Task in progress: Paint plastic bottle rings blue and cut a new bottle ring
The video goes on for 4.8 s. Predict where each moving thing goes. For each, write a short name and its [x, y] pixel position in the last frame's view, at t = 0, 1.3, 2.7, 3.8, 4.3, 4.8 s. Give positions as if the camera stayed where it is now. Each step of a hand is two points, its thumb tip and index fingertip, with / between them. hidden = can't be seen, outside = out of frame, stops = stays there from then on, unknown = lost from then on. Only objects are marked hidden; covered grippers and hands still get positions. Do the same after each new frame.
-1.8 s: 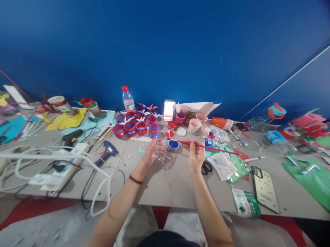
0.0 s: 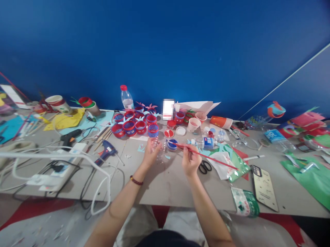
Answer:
long red paintbrush: [202, 155] [206, 156] [209, 146] [218, 143] [185, 117] [183, 122]
left hand: [161, 144]/[157, 141] [156, 141]/[160, 141] [149, 138]/[161, 140] [166, 150]/[166, 143] [162, 149]/[167, 145] unknown
right hand: [184, 148]/[181, 146] [188, 147]/[185, 145] [199, 141]/[198, 144] [199, 138]/[195, 139] [177, 128]/[177, 132] [176, 130]/[177, 135]

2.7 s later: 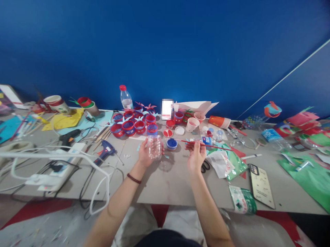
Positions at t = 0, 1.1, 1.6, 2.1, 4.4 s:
clear plastic bottle ring: [154, 148] [163, 152] [163, 154] hidden hidden
long red paintbrush: [207, 145] [216, 142] [184, 117] [181, 122] [179, 121]
left hand: [149, 137]/[160, 140] [165, 149]/[165, 143] [162, 149]/[166, 145] unknown
right hand: [198, 140]/[196, 143] [197, 138]/[194, 138] [176, 127]/[176, 131] [175, 130]/[176, 135] [174, 130]/[174, 134]

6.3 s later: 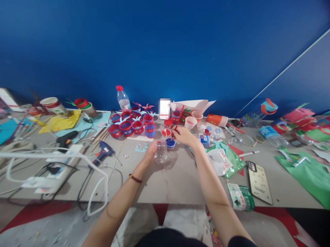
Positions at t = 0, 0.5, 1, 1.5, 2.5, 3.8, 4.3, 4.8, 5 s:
clear plastic bottle ring: [160, 152] [160, 152] [161, 152] [161, 151] [160, 152] [162, 156] stops
long red paintbrush: [178, 123] [178, 123] [177, 123] [176, 125] [183, 117] [198, 138] [197, 138] [188, 129] [185, 124]
left hand: [158, 145]/[163, 143] [158, 144]/[163, 143] [158, 145]/[163, 143] [158, 145]/[163, 143] [157, 145]/[164, 142] [161, 150]/[166, 147] [168, 163]/[169, 152] [168, 160]/[167, 150] [170, 163]/[171, 148]
right hand: [173, 131]/[172, 135] [173, 130]/[173, 136] [171, 131]/[170, 136] [172, 133]/[171, 138] [176, 127]/[176, 131] [190, 136]/[188, 138] [184, 138]/[179, 139] [179, 131]/[176, 135] [175, 129]/[173, 133]

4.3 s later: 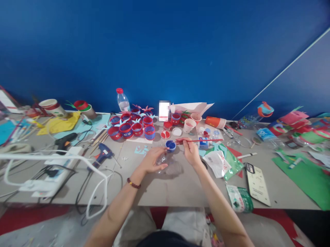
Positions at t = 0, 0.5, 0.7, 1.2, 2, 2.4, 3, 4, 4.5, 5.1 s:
long red paintbrush: [196, 141] [188, 131] [184, 126] [180, 124] [178, 126] [177, 126] [180, 124] [179, 124] [180, 123] [183, 123]
left hand: [168, 165]/[169, 155] [168, 162]/[167, 152] [169, 165]/[171, 150] [169, 164]/[171, 150] [170, 165]/[171, 151] [170, 164]/[172, 149] [171, 161]/[172, 145] stops
right hand: [184, 140]/[179, 141] [178, 133]/[175, 137] [175, 131]/[173, 135] [173, 131]/[172, 137] [172, 132]/[171, 138] [172, 131]/[172, 137] [174, 130]/[173, 136] [174, 131]/[173, 136] [174, 130]/[174, 136] [175, 128]/[176, 134]

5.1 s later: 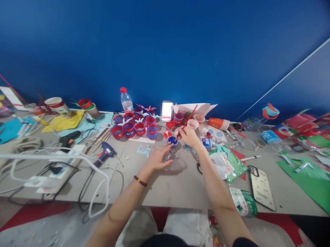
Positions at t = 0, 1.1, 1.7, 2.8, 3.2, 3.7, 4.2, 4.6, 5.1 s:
clear plastic bottle ring: [167, 155] [161, 150] stops
long red paintbrush: [187, 123] [201, 143] [198, 145] [199, 149] [200, 149] [201, 148] [200, 148] [204, 148] [201, 147]
left hand: [173, 161]/[174, 144] [156, 141]/[163, 144] [164, 145]/[160, 142] stops
right hand: [178, 128]/[179, 134] [188, 140]/[187, 139] [183, 143]/[182, 143] [181, 145]/[180, 144] [182, 145]/[180, 144] [185, 144]/[184, 143] [184, 144]/[182, 144] [186, 143]/[185, 142] [184, 144]/[183, 144]

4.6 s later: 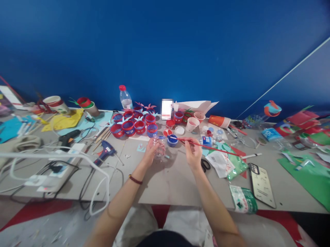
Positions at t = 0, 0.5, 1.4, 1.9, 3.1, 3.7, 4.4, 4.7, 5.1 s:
long red paintbrush: [205, 146] [201, 146] [201, 143] [199, 147] [199, 149] [202, 149] [197, 153] [198, 153] [203, 151]
left hand: [161, 143]/[160, 141] [163, 144]/[161, 142] [162, 144]/[162, 142] [165, 145]/[162, 142] [167, 146]/[160, 142] [165, 146]/[159, 142] [168, 146]/[160, 142] [166, 145]/[160, 142] [164, 144]/[160, 141]
right hand: [187, 142]/[185, 140] [184, 142]/[183, 142] [188, 141]/[188, 140] [183, 143]/[182, 142] [181, 144]/[180, 143] [184, 143]/[183, 142] [180, 146]/[177, 145] [180, 146]/[178, 144] [185, 144]/[183, 142]

